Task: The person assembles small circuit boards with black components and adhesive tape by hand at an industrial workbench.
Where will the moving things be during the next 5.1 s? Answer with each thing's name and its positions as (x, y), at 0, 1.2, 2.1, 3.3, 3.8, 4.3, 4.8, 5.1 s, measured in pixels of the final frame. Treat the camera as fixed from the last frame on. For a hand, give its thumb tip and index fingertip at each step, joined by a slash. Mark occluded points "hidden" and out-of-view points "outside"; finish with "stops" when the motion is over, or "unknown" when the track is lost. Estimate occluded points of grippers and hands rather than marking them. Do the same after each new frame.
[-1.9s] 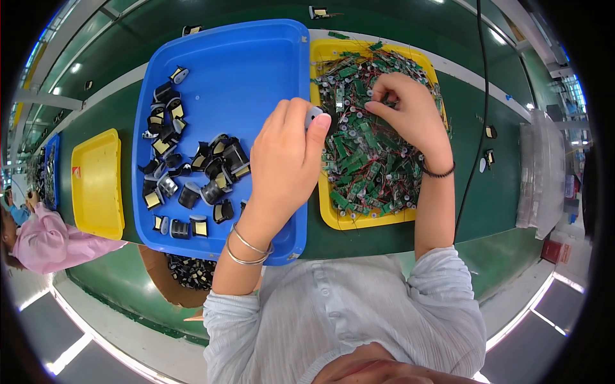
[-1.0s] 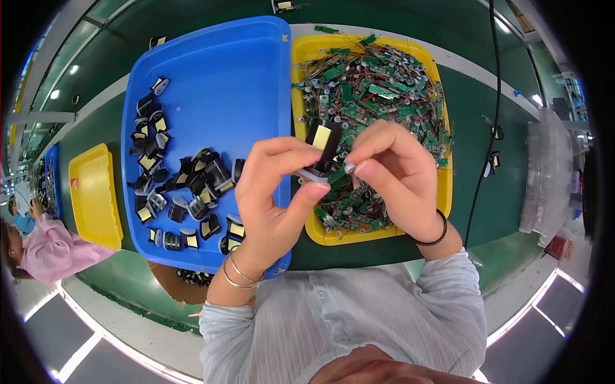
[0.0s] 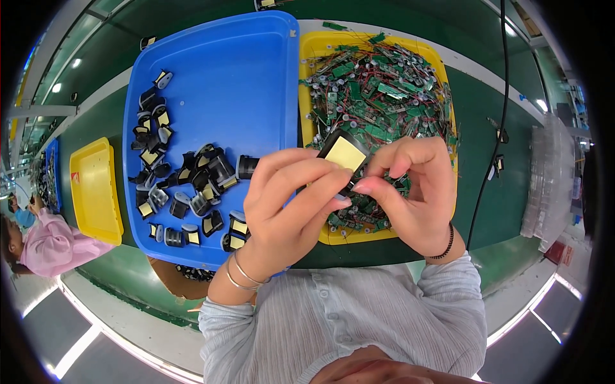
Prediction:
black housing with grey cap and yellow tape: (343, 161) (323, 167) (321, 178) (329, 183) (323, 62) outside (327, 3) (327, 3)
small green circuit board with wires: (373, 179) (339, 189) (345, 190) (342, 194) hidden hidden hidden hidden
black housing with grey cap and yellow tape: hidden hidden hidden hidden hidden hidden (224, 146) (252, 162)
left hand: (342, 195)/(343, 173) (333, 197)/(310, 166) (312, 172)/(318, 140) (339, 203)/(330, 152) (257, 148)/(236, 110) (231, 188)/(227, 153) (234, 151)/(218, 144) (251, 165)/(241, 151)
right hand: (360, 181)/(388, 165) (347, 195)/(365, 151) (355, 194)/(360, 179) (340, 200)/(348, 185) (350, 80)/(349, 63) outside (378, 84)/(382, 74) (377, 119)/(388, 111)

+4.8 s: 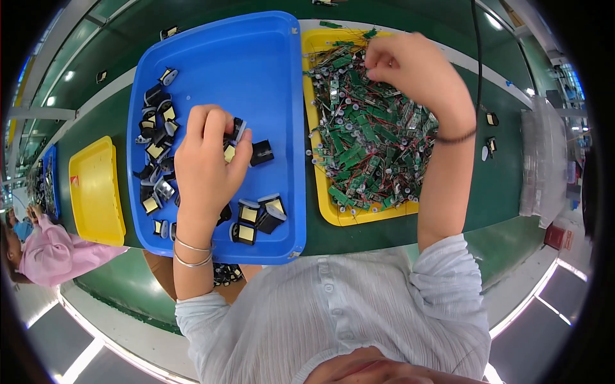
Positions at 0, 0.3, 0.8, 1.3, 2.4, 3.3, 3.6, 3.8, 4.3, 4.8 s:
black housing with grey cap and yellow tape: (234, 131) (262, 144) (356, 107) (346, 111) (350, 119) (361, 112) (359, 113) (354, 116) (344, 120) (334, 137)
small green circuit board with wires: hidden hidden (408, 104) (369, 122) (377, 134) (387, 132) (370, 133) (364, 141) (357, 140) (359, 149)
left hand: (243, 137)/(229, 128) (261, 147)/(252, 133) (354, 114)/(347, 100) (347, 130)/(336, 108) (349, 151)/(342, 123) (355, 149)/(361, 127) (352, 139)/(352, 115) (348, 138)/(347, 118) (346, 138)/(336, 117) (332, 138)/(322, 106)
right hand: (373, 71)/(375, 62) (374, 105)/(383, 96) (419, 77)/(414, 86) (376, 118)/(375, 103) (363, 140)/(366, 133) (369, 137)/(372, 135) (369, 130)/(369, 118) (364, 134)/(366, 121) (362, 139)/(360, 118) (368, 151)/(367, 138)

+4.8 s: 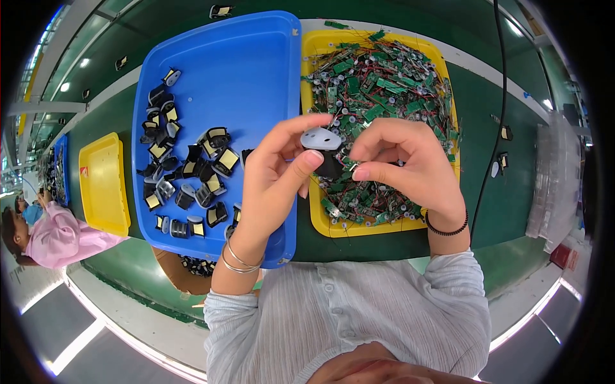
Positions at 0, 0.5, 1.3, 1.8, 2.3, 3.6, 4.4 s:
black housing with grey cap and yellow tape: (325, 152) (334, 159) (333, 148) (330, 161) outside (324, 0) (324, 0)
black housing with grey cap and yellow tape: (209, 147) (209, 147) (209, 147) (209, 147) hidden (330, 113) (337, 133)
small green circuit board with wires: hidden hidden hidden hidden hidden (419, 98) (381, 150)
left hand: (322, 154)/(315, 117) (333, 165)/(329, 126) (348, 181)/(337, 117) (339, 175)/(333, 132) (224, 149)/(217, 141) (338, 132)/(331, 112) (343, 163)/(330, 139)
right hand: (360, 169)/(360, 155) (360, 161)/(371, 154) (351, 180)/(366, 175) (346, 185)/(351, 168) (373, 1)/outside (428, 85)/(423, 78) (376, 147)/(377, 133)

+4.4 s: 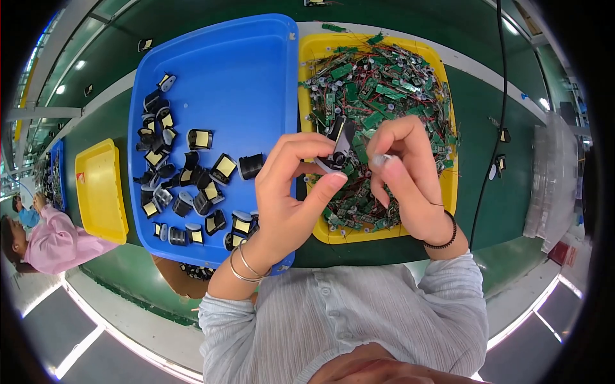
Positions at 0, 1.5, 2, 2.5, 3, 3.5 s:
black housing with grey cap and yellow tape: (337, 147) (339, 154) (339, 155) (342, 151) (331, 152) (331, 166)
small green circuit board with wires: (381, 161) (373, 175) (375, 167) (372, 165) (350, 168) (346, 180)
left hand: (342, 174)/(329, 149) (349, 187)/(335, 162) (349, 191)/(339, 171) (346, 179)/(340, 158) (323, 167)/(323, 153) (348, 188)/(331, 148)
right hand: (376, 158)/(377, 144) (362, 189)/(372, 167) (355, 176)/(368, 159) (353, 173)/(363, 157) (344, 178)/(346, 162) (354, 183)/(350, 171)

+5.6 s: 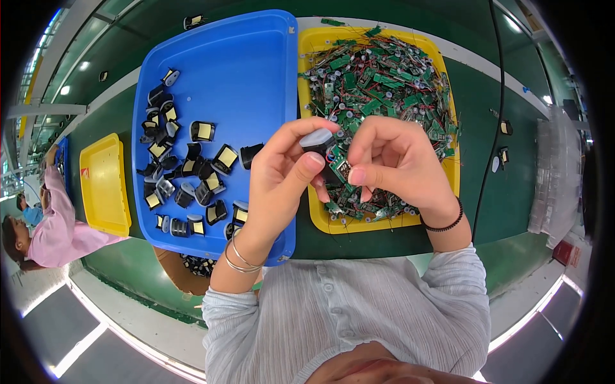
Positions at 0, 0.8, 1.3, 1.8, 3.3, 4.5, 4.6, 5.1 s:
black housing with grey cap and yellow tape: (322, 154) (336, 138) (312, 162) (281, 161) outside stops
black housing with grey cap and yellow tape: (203, 132) (203, 132) (203, 132) (203, 132) (280, 126) (345, 133) (345, 124) (346, 130)
small green circuit board with wires: hidden hidden hidden hidden hidden (399, 123) (381, 130) (378, 151)
left hand: (324, 154)/(329, 126) (357, 199)/(334, 109) (313, 173)/(331, 121) (335, 168)/(331, 120) (284, 144)/(268, 127) (351, 158)/(337, 130) (354, 162)/(341, 128) (355, 174)/(339, 142)
right hand: (352, 172)/(357, 164) (348, 175)/(354, 167) (352, 185)/(359, 177) (350, 177)/(349, 165) (372, 87)/(379, 79) (401, 125)/(392, 123) (391, 125)/(378, 133) (363, 161)/(363, 155)

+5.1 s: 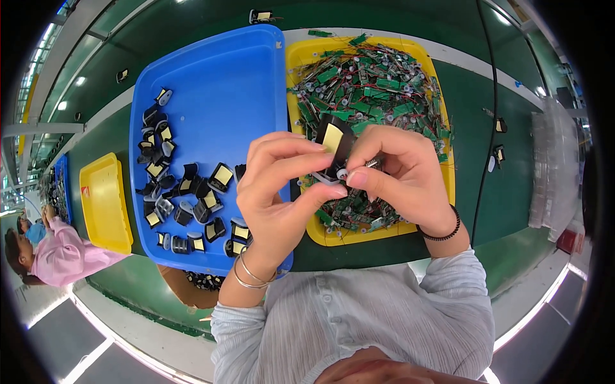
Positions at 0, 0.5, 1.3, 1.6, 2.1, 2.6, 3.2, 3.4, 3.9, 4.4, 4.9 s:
black housing with grey cap and yellow tape: (332, 148) (325, 152) (330, 158) (331, 157) (320, 164) (308, 155) (304, 177) (307, 183) (309, 183) (307, 185) (313, 171)
small green circuit board with wires: (366, 166) (368, 167) (374, 174) (373, 171) (360, 173) (327, 169) (331, 188) (331, 182) (329, 183) (327, 189) (330, 183)
left hand: (345, 189)/(327, 160) (346, 189)/(326, 165) (348, 196)/(331, 171) (348, 195)/(333, 169) (335, 194)/(324, 178) (313, 175)/(301, 158) (306, 175)/(313, 137) (304, 176)/(312, 140) (306, 176)/(313, 154) (309, 186)/(301, 153) (340, 195)/(327, 137)
right hand: (351, 177)/(352, 171) (345, 176)/(350, 170) (351, 185)/(357, 180) (349, 181)/(358, 179) (336, 184)/(344, 181) (333, 175)/(334, 170) (345, 198)/(346, 188) (341, 189)/(340, 177) (340, 192)/(344, 177) (336, 195)/(335, 189) (339, 192)/(346, 185)

